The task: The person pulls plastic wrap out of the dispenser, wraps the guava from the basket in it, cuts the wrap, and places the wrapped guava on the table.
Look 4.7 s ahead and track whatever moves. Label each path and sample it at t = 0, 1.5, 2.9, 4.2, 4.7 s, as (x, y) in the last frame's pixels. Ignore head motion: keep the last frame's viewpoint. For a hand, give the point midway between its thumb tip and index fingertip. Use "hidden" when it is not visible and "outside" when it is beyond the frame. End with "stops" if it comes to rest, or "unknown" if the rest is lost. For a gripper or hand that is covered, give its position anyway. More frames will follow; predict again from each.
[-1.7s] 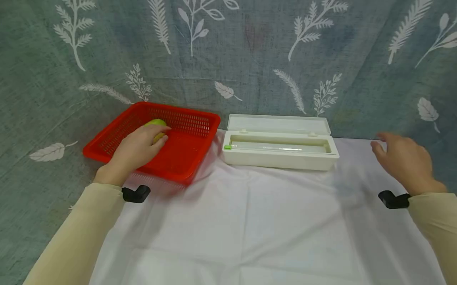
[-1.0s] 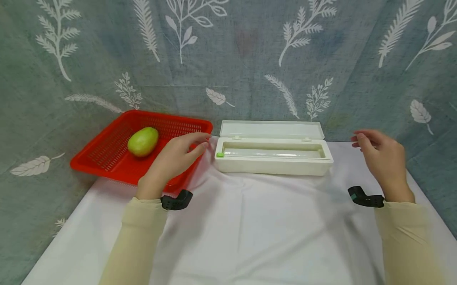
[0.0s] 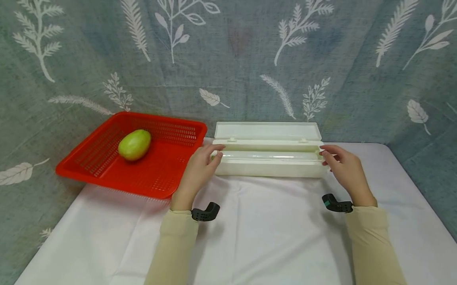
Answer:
right hand: (311, 149) (297, 162) (297, 153) (303, 147) (307, 142)

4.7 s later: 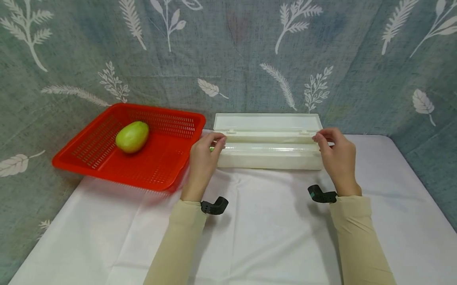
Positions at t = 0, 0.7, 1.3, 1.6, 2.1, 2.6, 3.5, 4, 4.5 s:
left hand: (216, 138) (215, 134) (214, 133) (213, 132) (213, 130) (214, 131) (213, 129) (211, 130) (206, 129)
right hand: (308, 134) (317, 129) (320, 126) (323, 125) (327, 121) (331, 120) (337, 119) (343, 118) (346, 118)

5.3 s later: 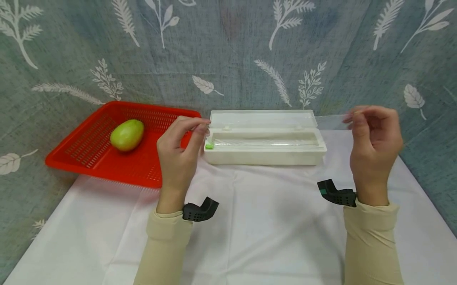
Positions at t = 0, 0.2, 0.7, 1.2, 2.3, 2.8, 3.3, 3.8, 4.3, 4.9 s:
clear plastic wrap: (270, 135) (269, 135) (271, 136) (274, 136) (271, 143) (260, 147) (252, 146) (251, 146) (251, 147) (264, 142)
left hand: (198, 123) (197, 123) (198, 123) (199, 122) (193, 120) (194, 121) (192, 121) (189, 121) stops
right hand: (346, 111) (345, 112) (351, 113) (347, 116) (337, 141) (287, 163) (245, 171) (247, 172) (250, 182) (334, 157)

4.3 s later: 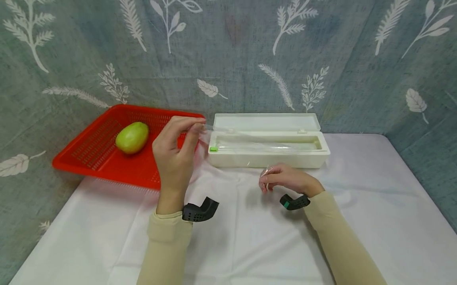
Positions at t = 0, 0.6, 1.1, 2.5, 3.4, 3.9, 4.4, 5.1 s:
clear plastic wrap: (256, 149) (270, 143) (285, 144) (287, 198) (283, 199) (280, 199) (279, 200) (283, 193)
left hand: (194, 123) (196, 124) (203, 130) (230, 236) (227, 241) (227, 241) (223, 248) (222, 235)
right hand: (254, 183) (338, 158) (362, 143) (352, 237) (348, 249) (346, 251) (340, 248) (363, 244)

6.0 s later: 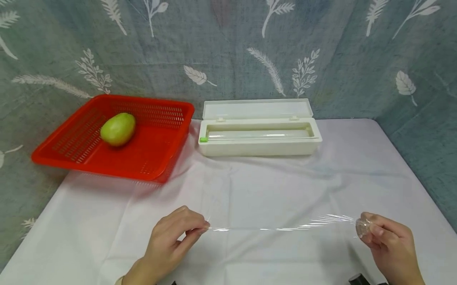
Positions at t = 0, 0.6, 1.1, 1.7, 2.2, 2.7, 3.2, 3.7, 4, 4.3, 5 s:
clear plastic wrap: (271, 184) (271, 190) (268, 193) (269, 195) (268, 195) stops
left hand: (197, 228) (207, 241) (207, 240) (209, 252) (211, 252) (204, 233) (194, 184) (162, 149) (132, 140) (113, 137) (115, 135)
right hand: (358, 230) (357, 239) (325, 243) (322, 244) (325, 247) stops

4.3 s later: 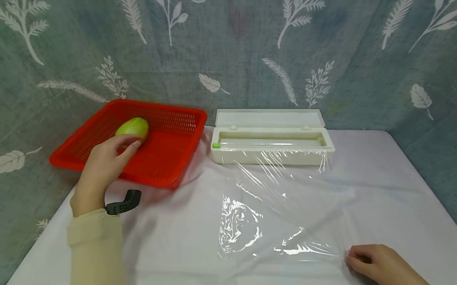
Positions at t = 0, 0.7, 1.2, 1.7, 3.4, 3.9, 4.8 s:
green guava: (132, 132) (132, 132) (134, 132) (132, 131) (142, 143) (145, 147) (273, 176)
left hand: (131, 141) (131, 138) (135, 139) (139, 143) (148, 136) (150, 143) (263, 178)

